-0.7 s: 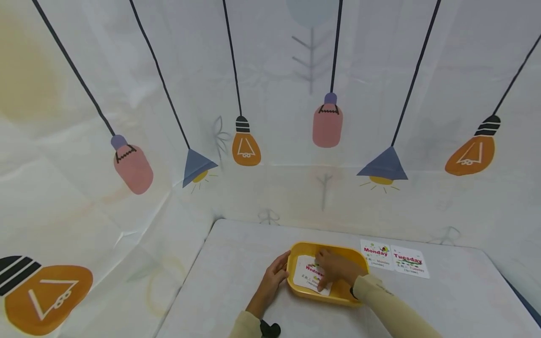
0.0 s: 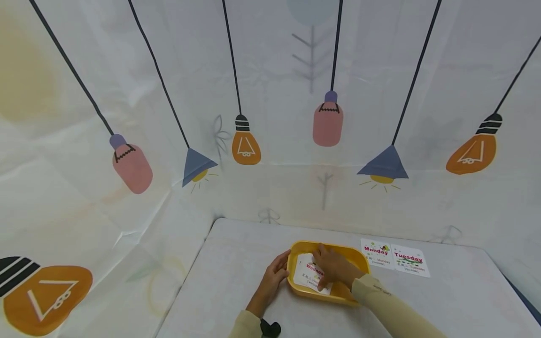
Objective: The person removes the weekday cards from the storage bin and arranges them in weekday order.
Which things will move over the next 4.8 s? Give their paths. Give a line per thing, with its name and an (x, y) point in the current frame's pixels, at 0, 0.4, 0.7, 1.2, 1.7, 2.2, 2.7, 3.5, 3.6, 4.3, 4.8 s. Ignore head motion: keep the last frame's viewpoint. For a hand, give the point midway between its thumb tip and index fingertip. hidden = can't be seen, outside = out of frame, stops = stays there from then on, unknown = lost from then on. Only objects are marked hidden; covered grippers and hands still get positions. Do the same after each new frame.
Wednesday card: (313, 274) (315, 273) (315, 272) (315, 274) (315, 273) (317, 270) (323, 263) (344, 260) (348, 258) (378, 252) (399, 246)
right hand: (318, 278) (318, 267) (319, 267) (319, 268) (321, 269) (320, 263) (329, 255) (353, 249) (360, 247) (394, 247) (418, 246)

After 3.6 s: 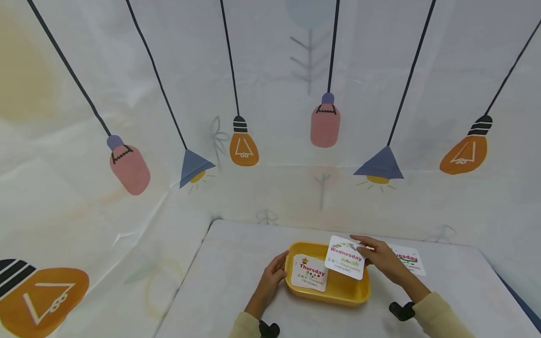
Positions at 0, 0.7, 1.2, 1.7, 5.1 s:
Wednesday card: (345, 257) (374, 251) (395, 245) (423, 251) (436, 266)
right hand: (357, 247) (390, 246) (413, 244) (447, 249) (466, 271)

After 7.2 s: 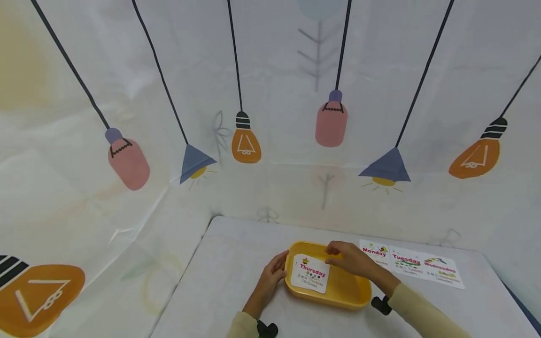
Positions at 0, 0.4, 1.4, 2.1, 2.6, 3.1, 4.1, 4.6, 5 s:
Thursday card: (310, 273) (310, 273) (309, 273) (308, 275) (307, 275) (308, 275) (307, 275) (315, 271) (321, 270)
right hand: (327, 261) (318, 264) (313, 270) (312, 279) (312, 278) (314, 277) (310, 274) (317, 264) (325, 263)

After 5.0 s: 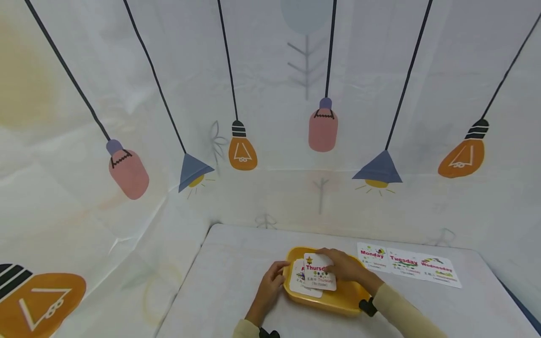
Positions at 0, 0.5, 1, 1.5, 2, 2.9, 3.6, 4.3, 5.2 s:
Thursday card: (320, 272) (334, 268) (359, 266) (378, 267) (394, 274) (385, 291) (382, 292) (378, 292) (378, 293)
right hand: (323, 265) (337, 260) (365, 257) (387, 260) (404, 267) (391, 283) stops

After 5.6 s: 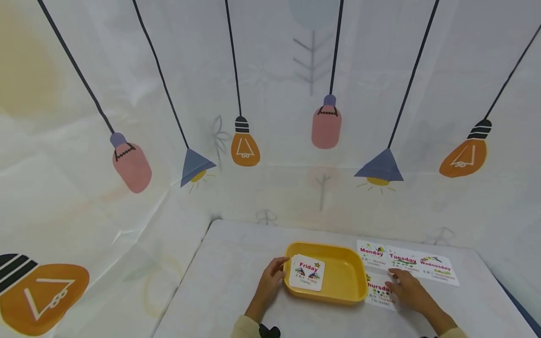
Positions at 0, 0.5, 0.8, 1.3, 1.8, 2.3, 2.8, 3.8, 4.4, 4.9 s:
right hand: (391, 282) (381, 265) (362, 256) (336, 249) (323, 254) (317, 256) (312, 262) (309, 270) (311, 276) (312, 275)

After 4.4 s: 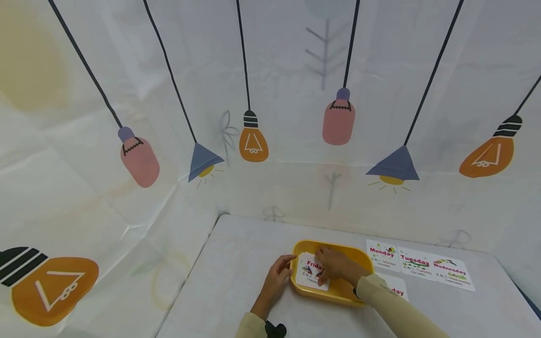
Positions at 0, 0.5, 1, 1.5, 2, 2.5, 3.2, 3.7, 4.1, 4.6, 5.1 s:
Friday card: (313, 271) (313, 271) (314, 269) (319, 264) (324, 265) (345, 260) (402, 264) (426, 281) (433, 297) (434, 299) (430, 300)
right hand: (319, 275) (320, 275) (319, 265) (320, 254) (327, 259) (351, 252) (414, 258) (436, 273) (440, 285) (440, 291) (435, 292)

